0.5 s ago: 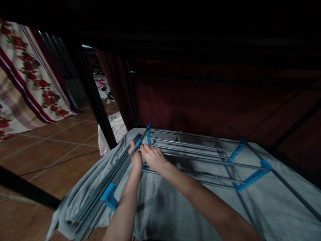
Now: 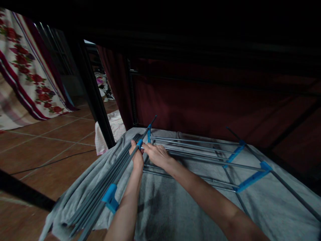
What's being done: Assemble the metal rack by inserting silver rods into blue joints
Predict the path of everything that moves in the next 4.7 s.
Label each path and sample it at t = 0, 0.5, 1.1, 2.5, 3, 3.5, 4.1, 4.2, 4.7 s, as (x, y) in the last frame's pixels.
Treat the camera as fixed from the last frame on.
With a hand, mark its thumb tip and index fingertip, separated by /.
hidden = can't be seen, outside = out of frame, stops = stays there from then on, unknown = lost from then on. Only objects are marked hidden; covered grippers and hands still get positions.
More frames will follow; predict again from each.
metal rack with silver rods and blue joints: (191, 159) (191, 159) (190, 158) (188, 152) (192, 156) (194, 154) stops
left hand: (132, 141)/(141, 146) (132, 141)/(145, 145) (133, 142)/(145, 144) (167, 175)/(166, 169) (189, 179)/(190, 171) (190, 175)/(190, 171) (189, 175)/(190, 171) stops
right hand: (147, 151)/(142, 147) (145, 151)/(142, 148) (145, 151)/(144, 151) (199, 185)/(194, 176) (241, 193)/(243, 186) unknown

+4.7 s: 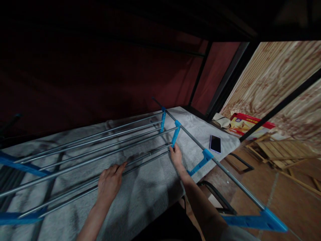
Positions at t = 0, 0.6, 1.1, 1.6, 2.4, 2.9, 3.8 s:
metal rack with silver rods and blue joints: (125, 146) (114, 154) (126, 146) stops
left hand: (120, 172)/(126, 164) (120, 173)/(127, 163) (118, 172)/(125, 163) (119, 171)/(125, 163) (136, 174)/(137, 167) (134, 170)/(137, 165) (134, 169)/(137, 165)

